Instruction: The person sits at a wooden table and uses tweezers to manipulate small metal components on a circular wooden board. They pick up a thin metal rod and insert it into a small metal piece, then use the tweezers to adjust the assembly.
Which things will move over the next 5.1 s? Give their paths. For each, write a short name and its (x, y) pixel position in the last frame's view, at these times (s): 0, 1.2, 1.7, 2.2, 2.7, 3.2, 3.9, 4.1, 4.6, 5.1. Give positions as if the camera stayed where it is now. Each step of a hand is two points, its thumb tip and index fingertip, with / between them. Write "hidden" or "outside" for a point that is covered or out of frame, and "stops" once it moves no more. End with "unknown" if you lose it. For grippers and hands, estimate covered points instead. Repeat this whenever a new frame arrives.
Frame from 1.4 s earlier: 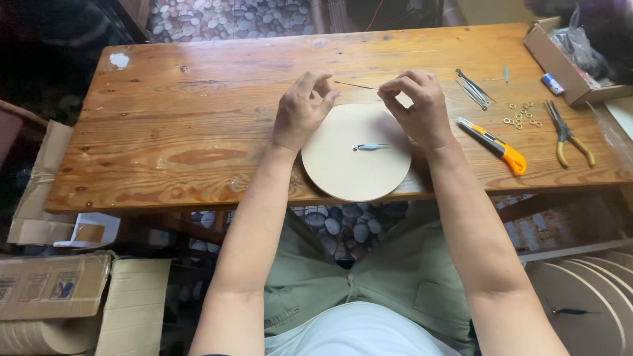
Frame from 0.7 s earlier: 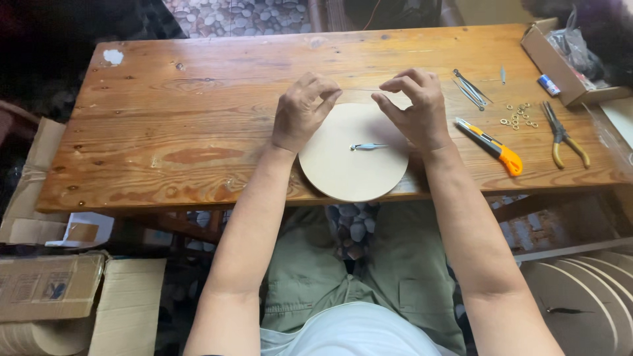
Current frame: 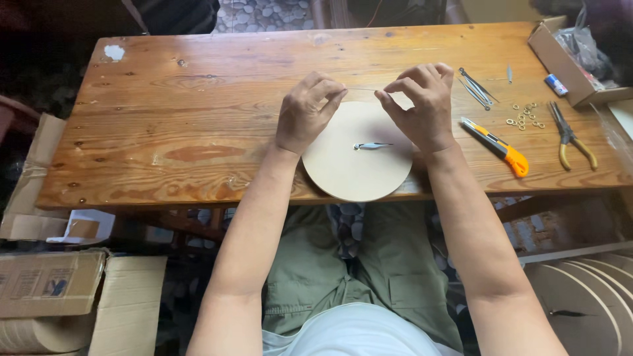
thin black metal clock hand: (363, 89) (363, 100) (365, 102) (374, 104) (383, 135) (379, 143) (377, 145) (377, 146) (379, 139) (380, 141)
left hand: (345, 92)/(343, 92) (352, 100)/(348, 103) (353, 103)/(350, 107) (357, 108)/(351, 108) (356, 133)/(354, 135) (346, 145)/(349, 142) (344, 151)/(349, 147) stops
right hand: (374, 89)/(388, 94) (366, 95)/(372, 100) (369, 98)/(369, 103) (370, 106)/(373, 108) (371, 136)/(364, 133) (369, 146)/(364, 144) (367, 147)/(363, 145) (366, 147)/(363, 146) (365, 144)/(365, 139) (363, 146)/(364, 140)

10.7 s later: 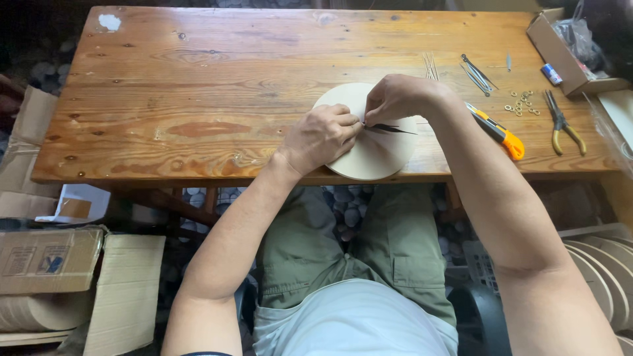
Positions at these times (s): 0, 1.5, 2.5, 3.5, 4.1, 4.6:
left hand: (360, 135)/(351, 138) (359, 132)/(359, 130) (365, 123)/(341, 90) (368, 123)/(340, 94) stops

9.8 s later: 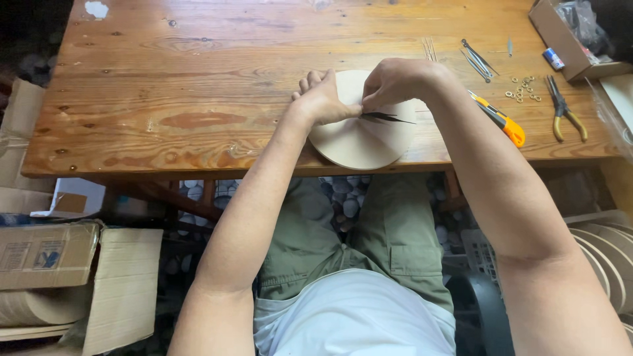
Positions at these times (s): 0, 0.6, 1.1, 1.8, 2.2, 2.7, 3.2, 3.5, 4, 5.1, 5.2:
thin black metal clock hand: (388, 119) (387, 119) (387, 119) (387, 118) (387, 120) (385, 120) (385, 119) (385, 117) (386, 117) (382, 97) (383, 98)
left hand: (363, 112)/(335, 82) (365, 112)/(335, 79) (364, 114)/(333, 74) (364, 114)/(334, 78) (364, 110)/(329, 66) (352, 126)/(356, 100) (365, 119)/(366, 112) (364, 120)/(365, 111) (289, 129)/(319, 95) (299, 114)/(313, 101) (299, 115)/(313, 102)
right hand: (365, 108)/(372, 109) (366, 112)/(369, 110) (364, 113)/(370, 110) (366, 112)/(369, 110) (367, 109)/(369, 111) (398, 138)/(398, 112) (396, 128)/(396, 117) (399, 122)/(397, 111) (425, 123)/(419, 92) (411, 121)/(427, 85) (411, 122)/(429, 85)

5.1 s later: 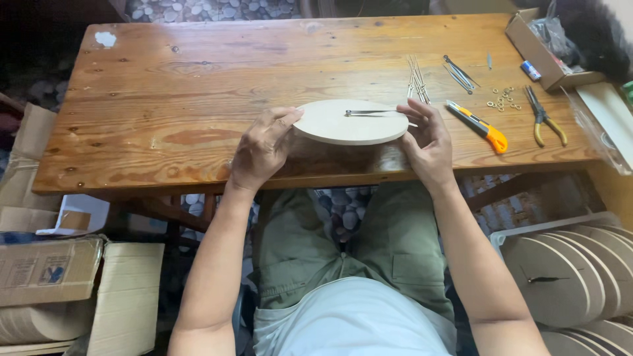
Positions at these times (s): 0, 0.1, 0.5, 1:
right hand: (398, 132)/(411, 98) (398, 133)/(412, 99) (397, 133)/(414, 107) (397, 134)/(418, 115)

